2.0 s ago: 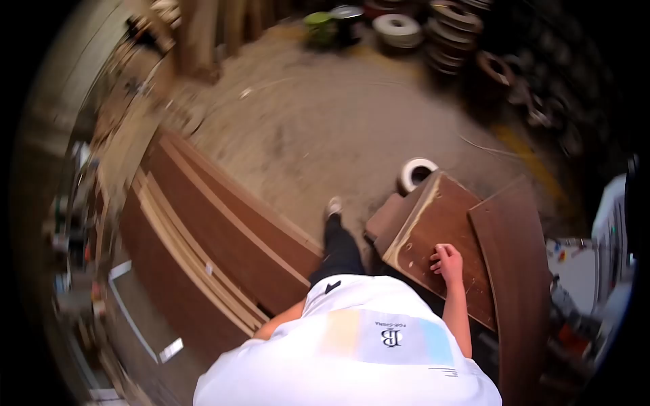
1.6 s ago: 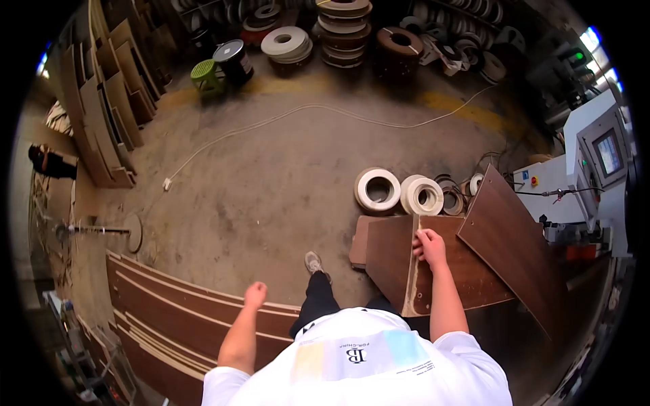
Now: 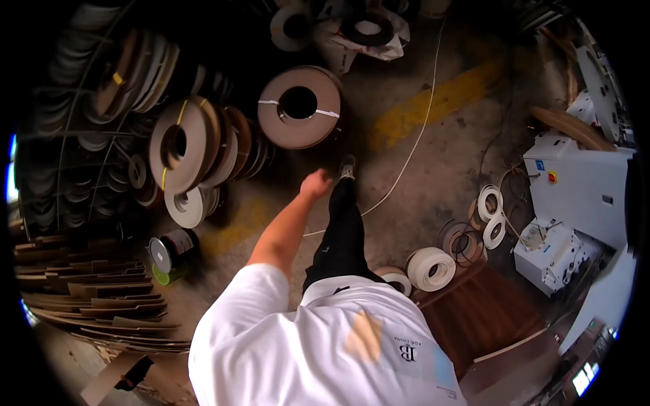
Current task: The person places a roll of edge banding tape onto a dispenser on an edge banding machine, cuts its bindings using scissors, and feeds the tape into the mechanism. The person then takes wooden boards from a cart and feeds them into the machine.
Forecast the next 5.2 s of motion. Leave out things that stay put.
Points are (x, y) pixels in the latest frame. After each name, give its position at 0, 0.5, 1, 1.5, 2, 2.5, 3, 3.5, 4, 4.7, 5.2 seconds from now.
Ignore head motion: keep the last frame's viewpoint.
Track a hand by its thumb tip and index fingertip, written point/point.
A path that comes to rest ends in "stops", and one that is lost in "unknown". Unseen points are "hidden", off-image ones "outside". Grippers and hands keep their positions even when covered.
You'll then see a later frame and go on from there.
brown edge banding roll: (299, 107) (298, 104) (343, 67) (524, 4) hidden hidden (603, 83) (602, 83) (606, 88) hidden hidden
white binding strap: (268, 103) (269, 98) (376, 20) outside hidden hidden (608, 111) stops
white binding strap: (327, 114) (395, 74) (468, 42) (526, 26) (578, 37) hidden (595, 72) stops
left hand: (329, 182)/(322, 175) (339, 112)/(317, 94) (361, 47)/(346, 47) unknown
right hand: (488, 288)/(482, 294) (476, 262)/(471, 276) (467, 222)/(461, 232) (551, 53)/(536, 51) unknown

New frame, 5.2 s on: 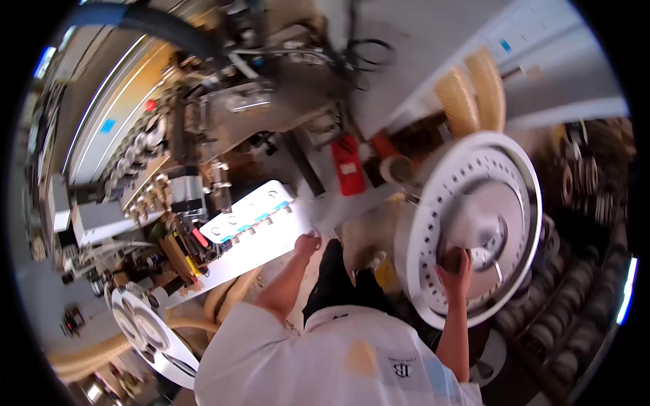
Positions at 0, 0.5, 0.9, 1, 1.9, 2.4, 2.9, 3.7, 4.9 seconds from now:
red-handled scissors: (314, 236) (434, 259) (448, 224) (452, 223) (462, 288) (392, 302) (310, 312) (291, 216) (291, 216)
white binding strap: (474, 208) (474, 208) (474, 208) (474, 208) (474, 208) (474, 208) (520, 213) (392, 269) hidden
white binding strap: (499, 271) (499, 271) (499, 271) (499, 271) (482, 287) (534, 217) (516, 206) (369, 261) hidden
left hand: (317, 238)/(315, 241) (442, 273)/(427, 268) (466, 232)/(445, 227) (469, 235)/(449, 230) (477, 302)/(462, 298) (414, 308)/(404, 309) (323, 316)/(315, 315) (339, 276)/(348, 256) (327, 246)/(321, 222)
right hand: (438, 269)/(461, 248) (447, 282)/(467, 264) (460, 314)/(472, 301) (459, 317)/(470, 304) (490, 299)/(494, 296) (538, 253)/(539, 249) (515, 222)/(510, 221) (385, 285)/(380, 283) (437, 247)/(435, 236)

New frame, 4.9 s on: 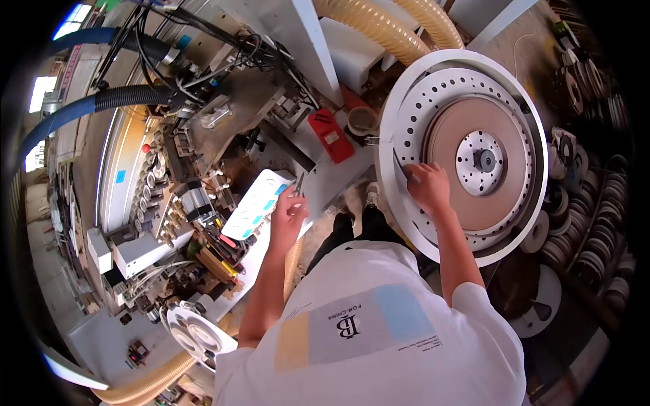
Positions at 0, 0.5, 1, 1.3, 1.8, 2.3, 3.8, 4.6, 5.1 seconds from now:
brown edge banding roll: (477, 163) (479, 162) (469, 161) (459, 161) (425, 156) (376, 126) hidden hidden hidden
left hand: (304, 206)/(293, 188) (359, 145)/(360, 133) (307, 148)/(302, 147) (277, 148)/(273, 147) (191, 186)/(176, 176) (187, 192)/(178, 182) (188, 200)/(178, 190) stops
right hand: (414, 179)/(407, 168) (400, 146)/(401, 142) (382, 130)/(384, 123) (330, 141)/(325, 133) (277, 121)/(272, 119) (238, 102)/(236, 97) (254, 106)/(257, 97) (257, 102)/(263, 90) (262, 101)/(268, 92)

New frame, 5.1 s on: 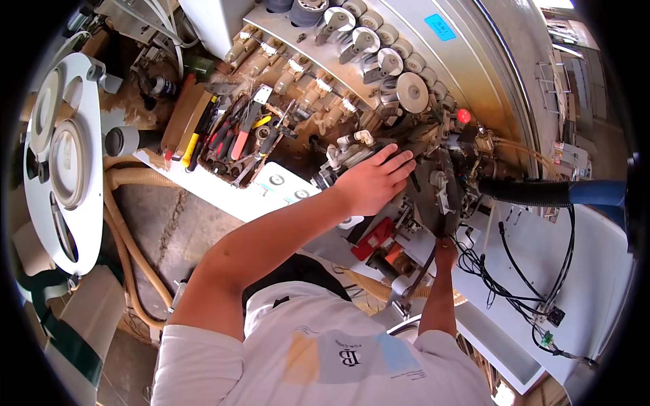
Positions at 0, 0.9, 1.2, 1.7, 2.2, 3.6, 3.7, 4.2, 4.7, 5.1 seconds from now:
left hand: (390, 191)/(400, 178) (394, 196)/(405, 183) (389, 191)/(406, 182) (231, 134)/(229, 124) (234, 136)/(227, 125) (391, 128)/(398, 123) (392, 127)/(399, 123) (387, 134)/(392, 131) (392, 133)/(394, 130) (393, 136)/(394, 135)
right hand: (438, 236)/(442, 238) (433, 228)/(449, 223) (423, 231)/(446, 220) stops

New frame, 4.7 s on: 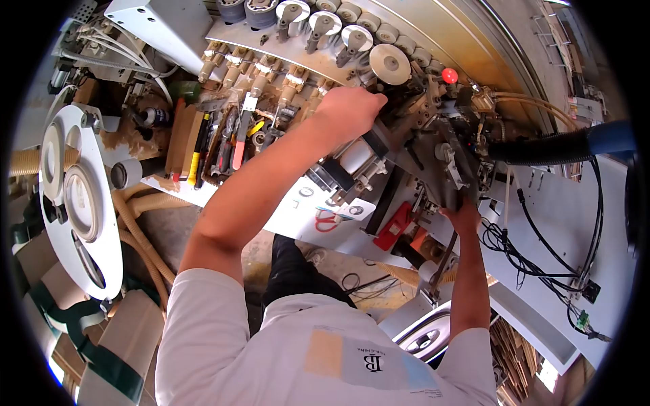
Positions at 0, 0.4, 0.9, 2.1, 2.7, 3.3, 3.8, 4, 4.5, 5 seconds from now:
dark-handled screwdriver: hidden hidden hidden hidden (333, 143) (322, 143) (314, 142) (262, 149) (235, 143) (233, 155)
left hand: (372, 111)/(376, 107) (371, 114)/(374, 113) (387, 101)/(387, 100) (383, 111)/(384, 110) (323, 147)/(327, 137) (377, 113)/(378, 108) (295, 158)/(303, 135) (265, 156)/(260, 141) (252, 166)/(234, 147) (380, 180)/(393, 158)
right hand: (442, 212)/(464, 195) (442, 212)/(465, 196) (441, 212)/(467, 197) (442, 213)/(464, 200) (441, 213)/(463, 200) (441, 213)/(462, 200) (442, 213)/(463, 202) (442, 212)/(463, 201) (446, 211)/(466, 198) (454, 187)/(460, 185)

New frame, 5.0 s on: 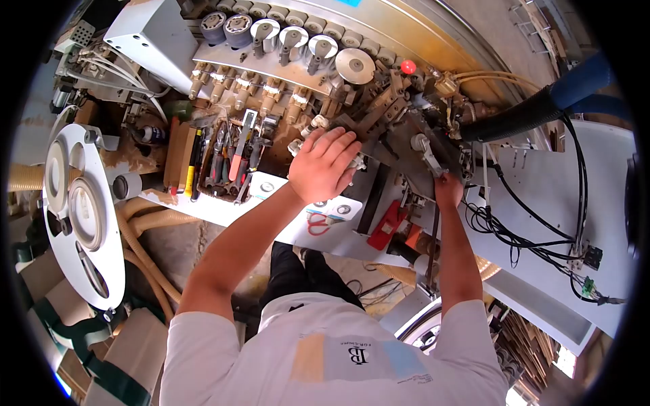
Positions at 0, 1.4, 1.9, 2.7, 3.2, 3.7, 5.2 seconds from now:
brown edge banding roll: (427, 334) (431, 319) (434, 310) (435, 308) (413, 339) (413, 339) hidden
left hand: (350, 167)/(358, 145) (339, 171)/(347, 153) (337, 171)/(345, 155) (338, 171)/(343, 154) (345, 172)/(357, 157) (395, 285)/(401, 280) (449, 390)/(449, 387)
right hand: (436, 176)/(442, 174) (440, 184)/(444, 183) (441, 181)/(447, 182) (445, 183)/(450, 184) (434, 204)/(446, 195) (356, 362)/(350, 357) (397, 390)/(395, 388)

